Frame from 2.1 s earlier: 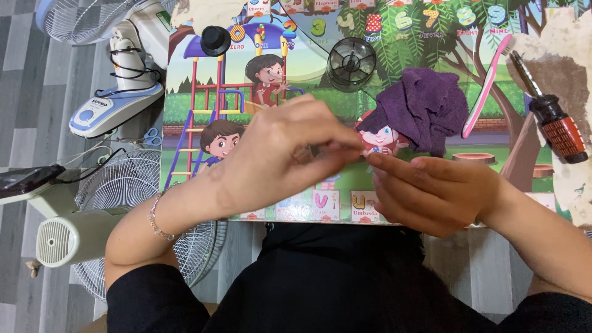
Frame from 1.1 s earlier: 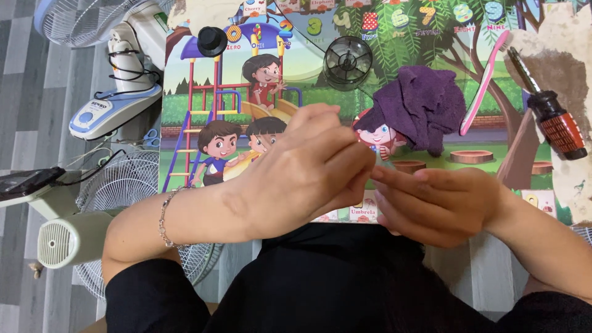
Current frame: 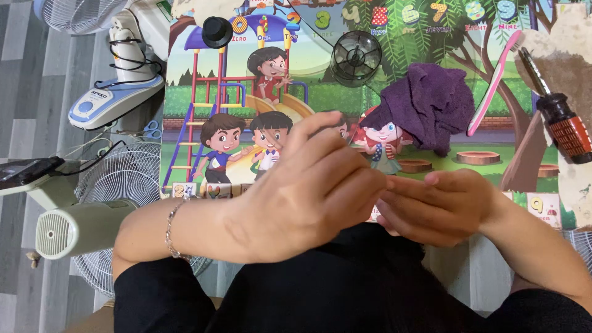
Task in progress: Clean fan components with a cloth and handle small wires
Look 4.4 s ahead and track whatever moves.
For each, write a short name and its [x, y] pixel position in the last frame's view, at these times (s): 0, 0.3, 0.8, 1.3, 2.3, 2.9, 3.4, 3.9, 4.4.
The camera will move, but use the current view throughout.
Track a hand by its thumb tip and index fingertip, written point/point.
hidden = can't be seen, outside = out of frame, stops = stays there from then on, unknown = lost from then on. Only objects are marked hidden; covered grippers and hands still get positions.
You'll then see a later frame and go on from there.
left hand: [372, 187]/[379, 178] [373, 189]/[380, 178] [367, 208]/[371, 191] [336, 252]/[342, 231] [329, 238]/[319, 231] [328, 229]/[319, 221] [330, 236]/[332, 226] [343, 202]/[341, 195] [337, 202]/[336, 202]
right hand: [388, 214]/[380, 204] [391, 216]/[384, 211] [387, 223]/[382, 217] [385, 276]/[377, 269] [377, 264]/[363, 252] [381, 258]/[364, 241] [377, 260]/[364, 248] [376, 253]/[366, 227] [358, 247]/[357, 224]

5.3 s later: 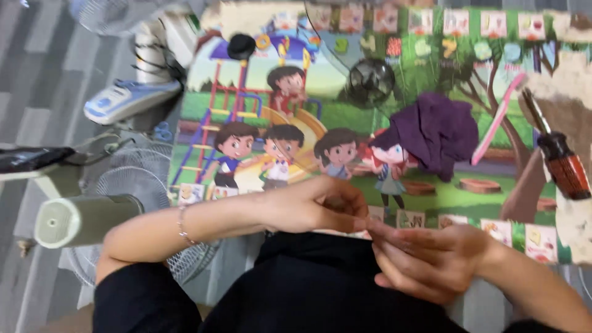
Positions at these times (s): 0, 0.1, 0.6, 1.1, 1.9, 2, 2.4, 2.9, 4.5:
left hand: [357, 226]/[356, 232] [361, 225]/[357, 231] [354, 219]/[360, 218] [364, 244]/[362, 228] [370, 226]/[370, 224] [370, 227]/[371, 223] [371, 232]/[372, 223] [352, 214]/[354, 209] [376, 243]/[393, 238]
right hand: [378, 271]/[375, 251] [379, 268]/[378, 251] [387, 274]/[392, 261] [388, 272]/[391, 265] [389, 263]/[390, 242] [390, 263]/[392, 246] [390, 268]/[393, 256] [397, 274]/[398, 259] [406, 293]/[402, 275]

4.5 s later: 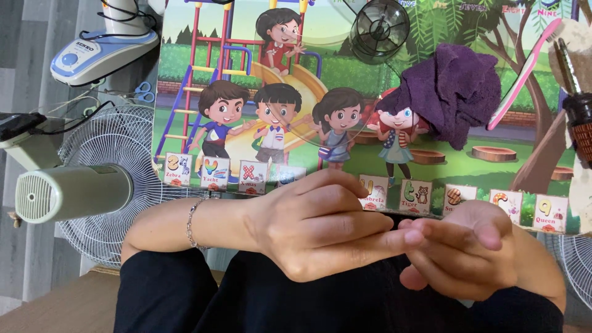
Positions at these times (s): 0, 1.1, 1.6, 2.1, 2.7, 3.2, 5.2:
purple cloth: [447, 92] [447, 92] [457, 74] [430, 75] [447, 67] [483, 50] [414, 136]
clear fan blade with black hub: [380, 30] [380, 30] [385, 25] [385, 24] [385, 22] [387, 17] [387, 27]
left hand: [391, 232]/[413, 230] [370, 162]/[389, 128] [339, 128]/[358, 92] [355, 142]/[361, 95] [354, 137]/[362, 98] [357, 135]/[364, 97] [591, 255]/outside
right hand: [411, 270]/[407, 249] [441, 112]/[450, 102] [461, 69]/[465, 62] [407, 88]/[410, 82] [417, 88]/[414, 62] [427, 64]/[481, 20] [369, 133]/[405, 119]

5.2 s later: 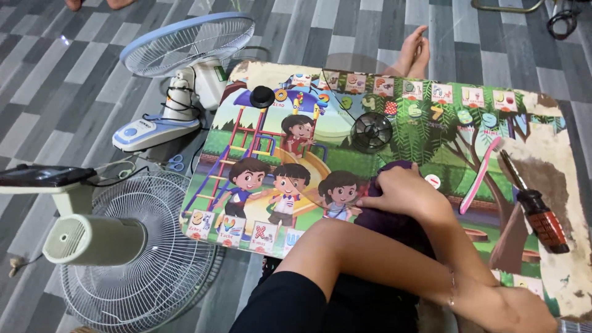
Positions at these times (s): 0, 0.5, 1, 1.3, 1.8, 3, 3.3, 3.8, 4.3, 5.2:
purple cloth: [392, 203] [391, 207] [393, 207] [392, 209] [393, 213] [409, 192] [406, 183] [414, 186] [431, 203] [431, 202]
right hand: [362, 205]/[389, 200] [360, 207]/[387, 199] [363, 209]/[389, 200] [362, 209]/[385, 202] [364, 206]/[387, 199] [386, 202]/[408, 173] [374, 186]/[391, 155] [375, 176]/[398, 155] [417, 179]/[452, 175] [412, 196]/[409, 181]

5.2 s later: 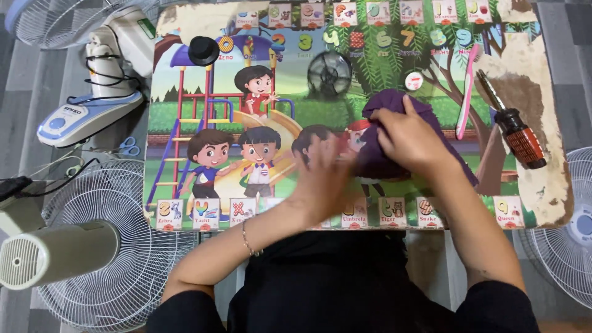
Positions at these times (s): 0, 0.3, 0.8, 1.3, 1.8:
purple cloth: [402, 137] [383, 119] [400, 128] [396, 126] [395, 122]
clear fan blade with black hub: [329, 75] [326, 86] [331, 83] [331, 84] [287, 92]
left hand: [357, 191]/[355, 145] [340, 212]/[355, 170] [338, 190]/[348, 170] [344, 194]/[345, 175] [342, 186]/[340, 166]
right hand: [382, 134]/[377, 118] [381, 107]/[371, 94] [367, 156]/[371, 114] [350, 177]/[360, 118] [339, 161]/[338, 118]

